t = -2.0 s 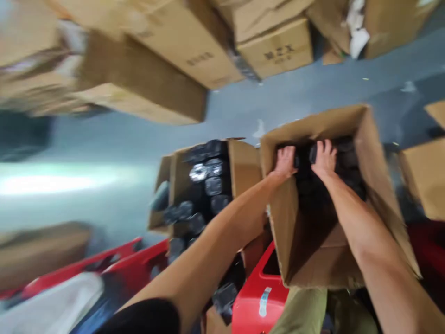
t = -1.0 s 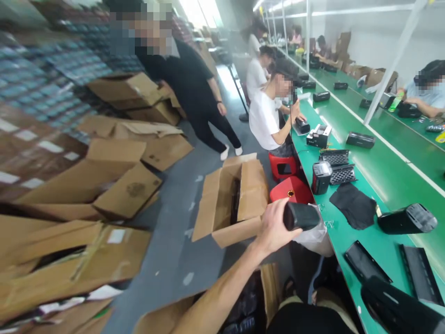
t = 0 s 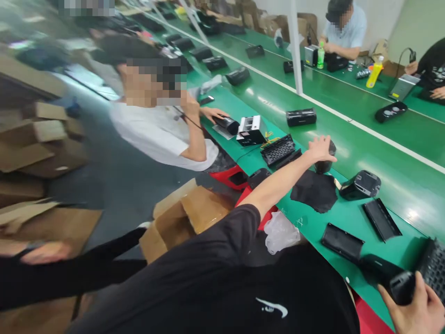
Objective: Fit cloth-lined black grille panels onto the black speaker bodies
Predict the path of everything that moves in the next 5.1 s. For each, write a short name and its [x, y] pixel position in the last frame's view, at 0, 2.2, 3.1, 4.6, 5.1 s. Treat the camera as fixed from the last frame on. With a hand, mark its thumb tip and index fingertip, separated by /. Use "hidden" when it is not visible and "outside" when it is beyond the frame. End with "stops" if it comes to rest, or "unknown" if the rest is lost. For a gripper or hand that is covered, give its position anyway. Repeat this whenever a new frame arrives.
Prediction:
cloth-lined black grille panel: [381, 219] [390, 241] [376, 239] hidden hidden
black speaker body: [387, 277] hidden [423, 275] [417, 245] [443, 280]
left hand: [338, 161]/[331, 138] [388, 218]/[373, 220] [364, 212]/[392, 237] [414, 226]/[399, 215] [414, 252]/[423, 215]

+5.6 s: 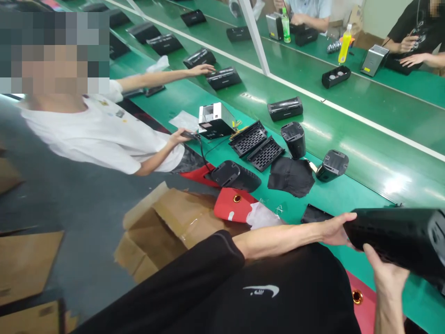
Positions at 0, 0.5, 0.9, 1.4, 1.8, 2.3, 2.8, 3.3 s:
cloth-lined black grille panel: [316, 215] [316, 215] [316, 215] [316, 215] [316, 215] [316, 215] [325, 226] [318, 223]
cloth-lined black grille panel: hidden hidden hidden [352, 243] [355, 239] [368, 212] [379, 169] [362, 165]
black speaker body: [396, 239] [374, 235] [370, 233] [349, 242] [353, 238] [365, 211] [376, 169] [358, 168]
left hand: [356, 214]/[367, 219] [355, 233]/[361, 194] [348, 227]/[351, 197] [345, 218]/[339, 212] [346, 218]/[343, 211] [333, 204]/[331, 199] [332, 221]/[328, 220] [326, 213]/[326, 216]

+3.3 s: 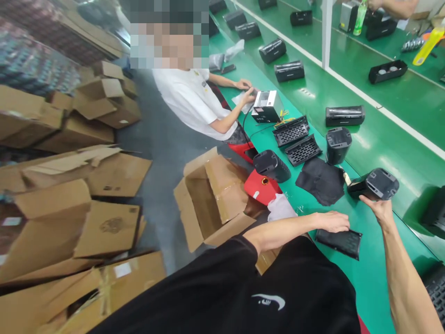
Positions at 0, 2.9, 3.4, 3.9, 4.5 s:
black speaker body: [373, 186] [400, 235] [417, 274] [420, 253] [432, 278]
left hand: [348, 232]/[346, 234] [389, 214]/[387, 197] [385, 234]/[416, 207] [382, 229]/[397, 202] [376, 247]/[399, 206]
right hand: [359, 196]/[369, 188] [384, 260]/outside unknown

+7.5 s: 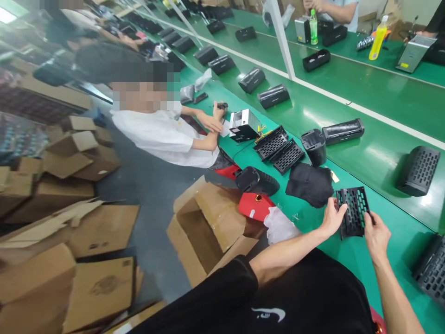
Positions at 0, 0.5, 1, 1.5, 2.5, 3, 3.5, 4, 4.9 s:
perforated black grille panel: [353, 211] [364, 209] [375, 206] [386, 204] [386, 204] [383, 205] [376, 216] [362, 222] [359, 220]
perforated black grille panel: [350, 216] [347, 233] [342, 229] stops
black cloth sheet: [309, 185] [309, 185] [312, 182] [311, 180] [377, 215] [382, 207] [378, 213] [362, 219] [358, 217]
left hand: [343, 204]/[339, 203] [336, 229]/[331, 235] [289, 194]/[293, 198] [302, 181]/[302, 189] [381, 212]/[378, 210] [370, 194]/[371, 187] [365, 200]/[363, 195] [353, 199]/[351, 197] [345, 196]/[348, 195]

